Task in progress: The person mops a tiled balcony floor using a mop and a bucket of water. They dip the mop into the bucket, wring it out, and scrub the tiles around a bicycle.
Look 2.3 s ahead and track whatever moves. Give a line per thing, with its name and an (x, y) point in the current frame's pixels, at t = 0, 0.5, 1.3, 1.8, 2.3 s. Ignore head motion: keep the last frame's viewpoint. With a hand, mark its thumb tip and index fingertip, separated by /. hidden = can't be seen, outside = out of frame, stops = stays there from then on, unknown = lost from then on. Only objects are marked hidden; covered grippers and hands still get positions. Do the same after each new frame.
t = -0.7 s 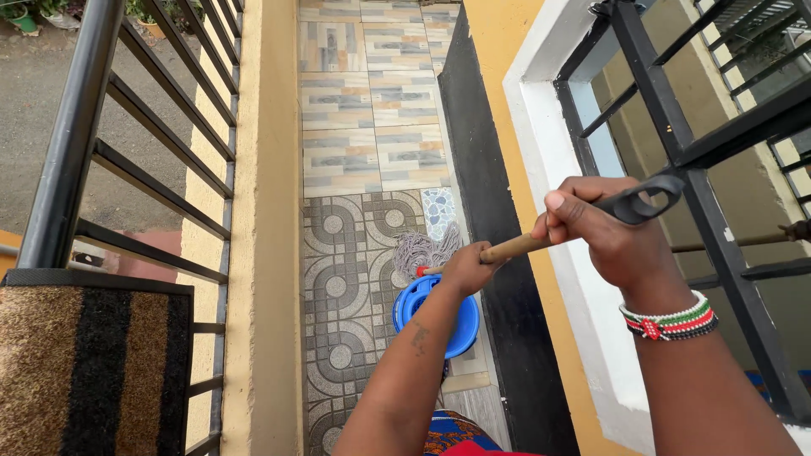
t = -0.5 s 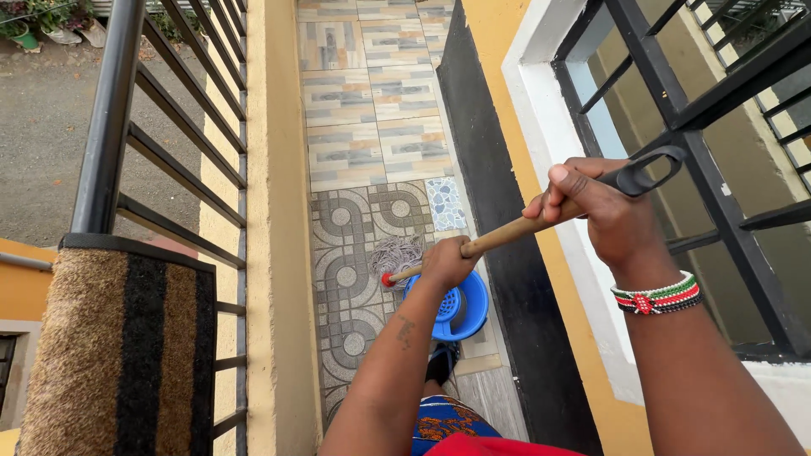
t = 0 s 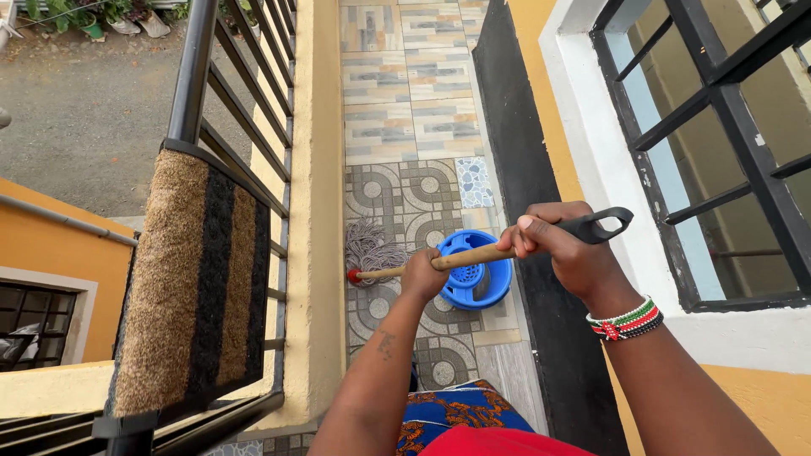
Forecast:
wooden-handled string mop: (450, 261) (521, 316) (534, 331) (677, 326) (654, 325)
left hand: (448, 265)/(440, 269) (499, 308)/(495, 309) (598, 278)/(566, 267) (508, 307)/(502, 302) (507, 331)/(502, 331)
right hand: (526, 217)/(529, 253) (617, 258)/(622, 290) (499, 341)/(498, 329) (703, 271)/(715, 235) (676, 277)/(677, 261)

